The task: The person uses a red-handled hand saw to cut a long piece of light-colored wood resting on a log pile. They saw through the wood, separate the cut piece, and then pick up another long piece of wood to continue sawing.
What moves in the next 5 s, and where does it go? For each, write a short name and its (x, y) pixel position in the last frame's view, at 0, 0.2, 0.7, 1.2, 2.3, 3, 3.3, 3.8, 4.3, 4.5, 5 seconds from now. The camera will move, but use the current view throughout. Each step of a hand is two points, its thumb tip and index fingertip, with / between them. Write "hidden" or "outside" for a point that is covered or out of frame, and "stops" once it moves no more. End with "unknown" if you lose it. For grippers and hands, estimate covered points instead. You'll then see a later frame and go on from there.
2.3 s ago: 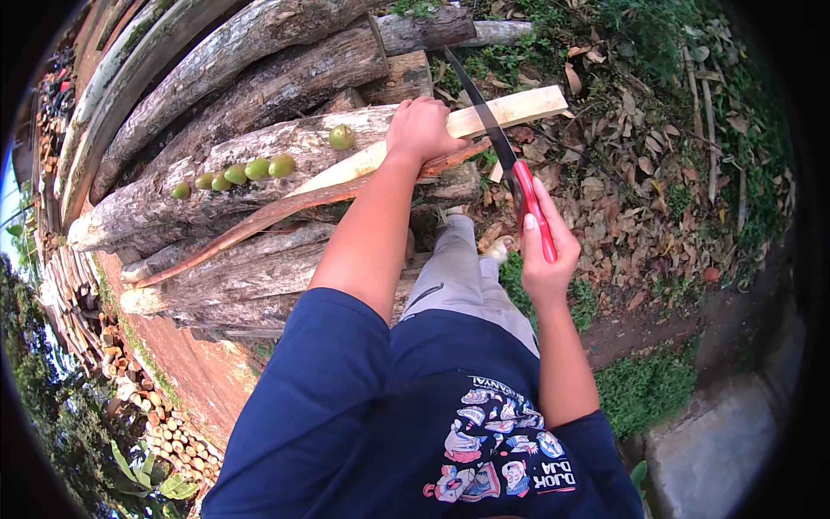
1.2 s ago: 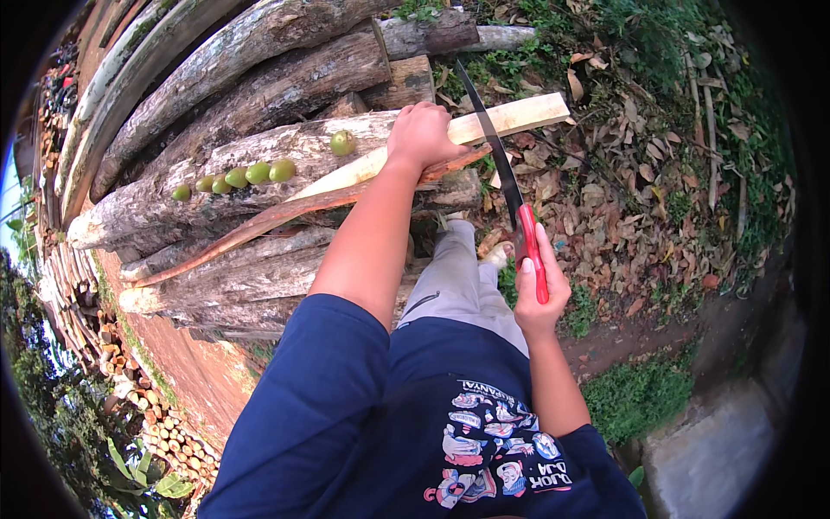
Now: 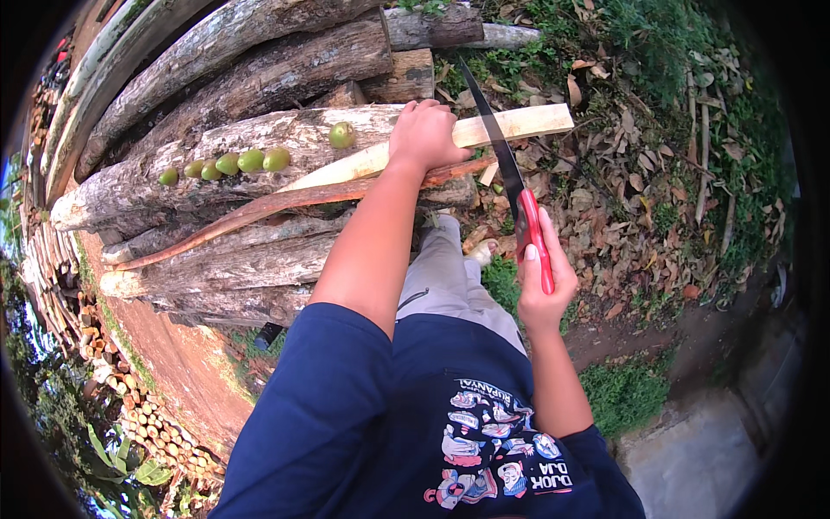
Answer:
red-handled hand saw: (512, 182) (493, 107) (492, 101) (497, 126) (511, 201) (496, 133) (505, 156) (492, 109) (491, 103) (504, 174) (491, 116)
right hand: (528, 250)/(539, 212) (507, 163)/(514, 130) (506, 150)/(513, 119) (517, 177)/(524, 142) (514, 256)/(530, 219) (510, 187)/(516, 158) (518, 215)/(525, 185) (507, 174)/(515, 145) (502, 160)/(511, 132) (513, 237)/(524, 201) (502, 171)/(510, 142)

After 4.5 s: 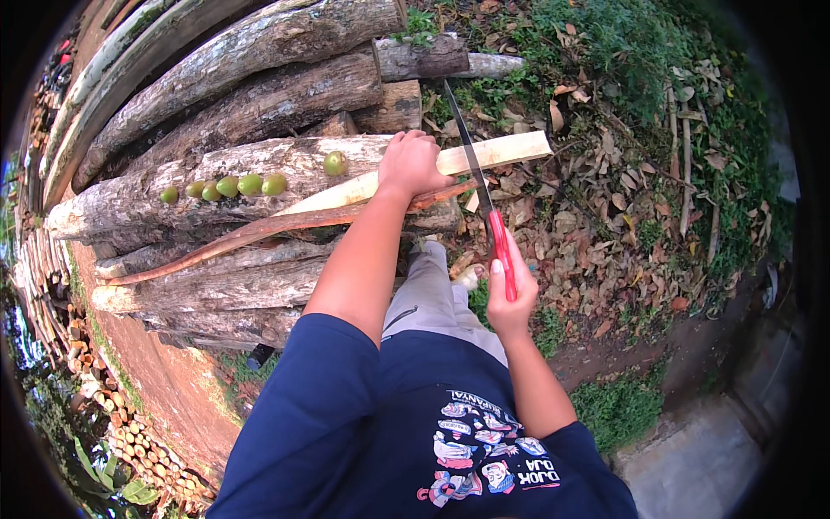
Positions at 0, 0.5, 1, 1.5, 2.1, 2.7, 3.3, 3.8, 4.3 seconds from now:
red-handled hand saw: (485, 200) (473, 146) (473, 132) (478, 154) (471, 147) (476, 153) (477, 152) (501, 219) (484, 174)
left hand: (449, 180)/(432, 161) (448, 177)/(431, 158) (451, 179)/(434, 160) (450, 181)/(434, 162) (453, 183)/(437, 165) (456, 182)/(439, 163) (455, 183)/(438, 165) (451, 183)/(433, 163) (443, 146)/(435, 150)
right hand: (494, 258)/(505, 224) (483, 197)/(491, 170) (488, 172)/(491, 149) (495, 198)/(498, 173) (492, 190)/(495, 165) (498, 197)/(500, 171) (498, 194)/(501, 170) (518, 271)/(528, 237) (491, 222)/(501, 192)

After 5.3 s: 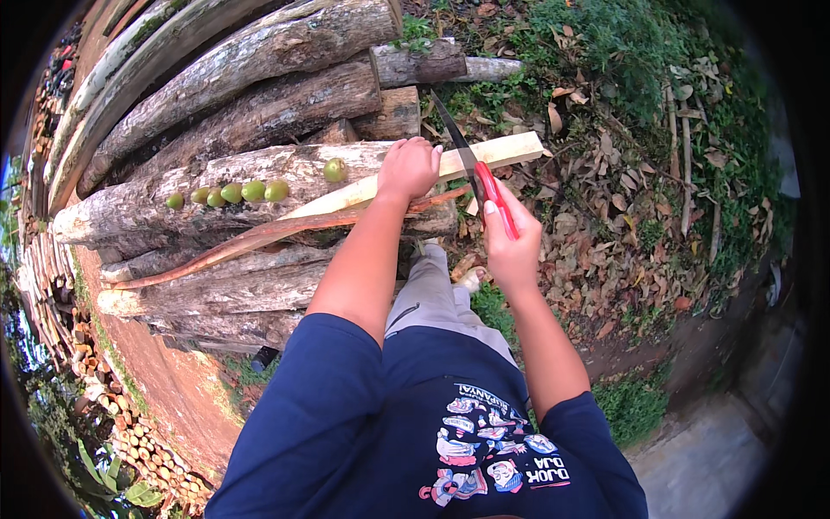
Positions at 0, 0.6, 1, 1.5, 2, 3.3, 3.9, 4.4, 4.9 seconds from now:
red-handled hand saw: (472, 163) (471, 165) (492, 223) (472, 182) (462, 139) (469, 170) (476, 183) (460, 142) (453, 124)
right hand: (488, 212)/(492, 186) (486, 206)/(489, 181) (505, 272)/(511, 238) (486, 231)/(493, 201) (472, 190)/(481, 162) (484, 215)/(488, 185) (493, 215)/(494, 188) (478, 173)/(478, 156) (468, 147)/(470, 132)

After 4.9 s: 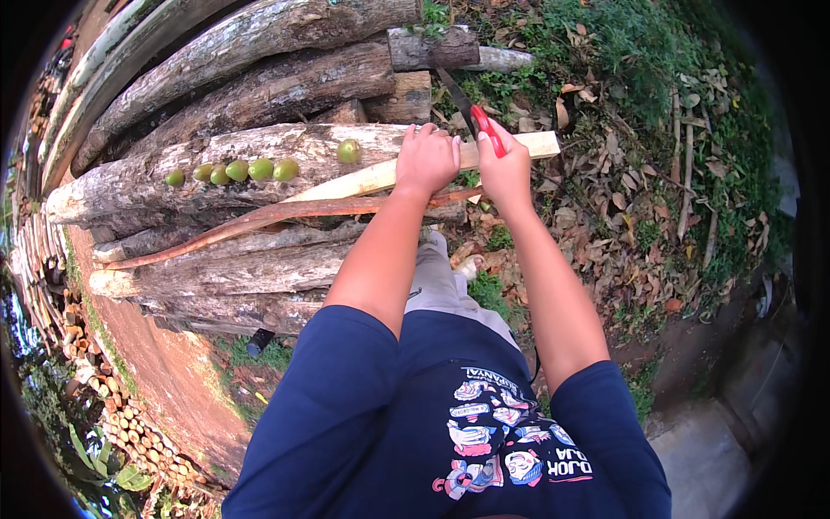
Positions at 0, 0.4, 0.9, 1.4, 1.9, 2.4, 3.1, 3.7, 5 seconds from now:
red-handled hand saw: (472, 114) (474, 128) (493, 167) (507, 202) (493, 168) (468, 108) (478, 138) (536, 343) (518, 199)
long light-colored wood strip: (381, 175) (380, 177) (383, 178) (379, 176) (378, 177) (379, 171) (369, 178) (359, 175) (375, 179)
left hand: (455, 137)/(445, 145) (456, 143)/(446, 150) (452, 138)/(442, 146) (450, 140)/(439, 144) (452, 139)/(441, 148) (455, 138)/(443, 143) (445, 136)/(433, 143) (435, 133)/(423, 136) (449, 143)/(439, 150)
right hand: (487, 138)/(488, 123) (493, 165)/(496, 145) (506, 204)/(509, 176) (519, 247)/(523, 215) (510, 197)/(510, 175) (480, 133)/(481, 121) (480, 183)/(489, 154) (531, 375)/(546, 350) (532, 256)/(543, 218)

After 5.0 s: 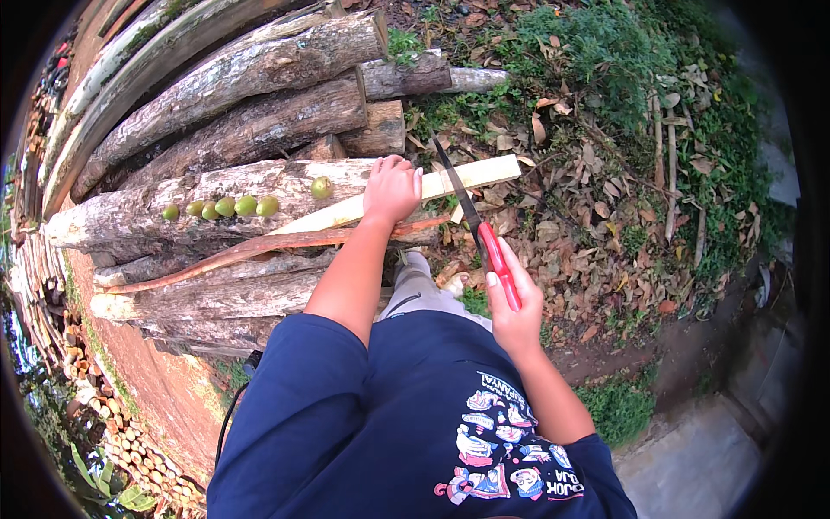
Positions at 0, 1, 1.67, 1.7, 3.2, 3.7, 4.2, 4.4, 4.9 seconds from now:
red-handled hand saw: (476, 224) (474, 234) (432, 145) (431, 143) (466, 222) (438, 157) (444, 162) (460, 192) (439, 157)
right hand: (490, 277)/(502, 241) (489, 280)/(500, 245) (434, 159)/(441, 140) (436, 164)/(443, 144) (477, 269)/(489, 237) (448, 181)/(454, 165) (455, 193)/(461, 173) (473, 230)/(480, 206) (449, 182)/(454, 168)

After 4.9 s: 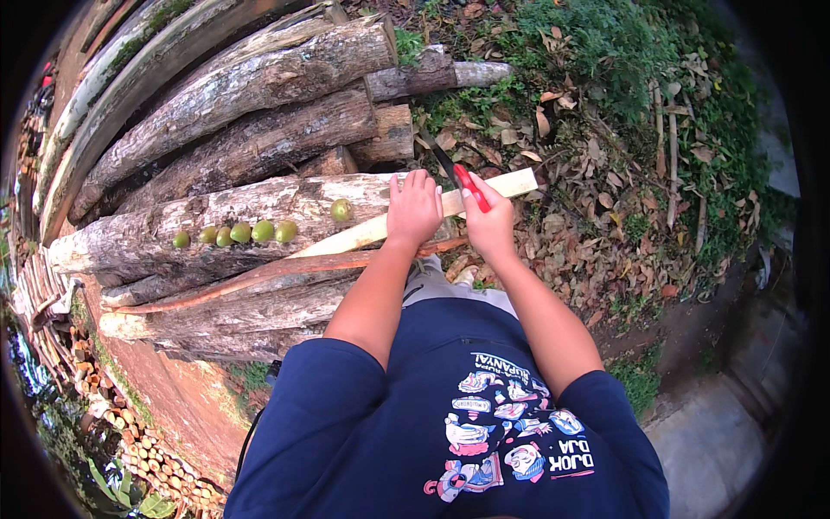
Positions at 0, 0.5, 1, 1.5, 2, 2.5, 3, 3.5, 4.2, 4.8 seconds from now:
red-handled hand saw: (456, 171) (461, 177) (489, 258) (456, 163) (504, 292) (450, 155) (454, 136) (537, 232) (536, 288) (544, 287)
long light-colored wood strip: (373, 230) (366, 223) (361, 222) (362, 217) (361, 219) (367, 224) (367, 224) (373, 226) (393, 270) (374, 238)
left hand: (438, 191)/(431, 187) (430, 181)/(423, 178) (428, 177)/(420, 175) (429, 175)/(421, 173) (427, 177)/(419, 175) (434, 182)/(423, 178) (434, 182)/(424, 179) (462, 214)/(441, 191) (462, 267)/(451, 246) (456, 223)/(442, 198)
right hand: (468, 197)/(471, 181) (467, 222)/(477, 192) (496, 304)/(506, 271) (461, 193)/(466, 169) (509, 335)/(519, 303) (453, 171)/(457, 153) (464, 151)/(465, 135) (553, 271)/(559, 242) (545, 342)/(560, 311) (545, 344)/(565, 311)

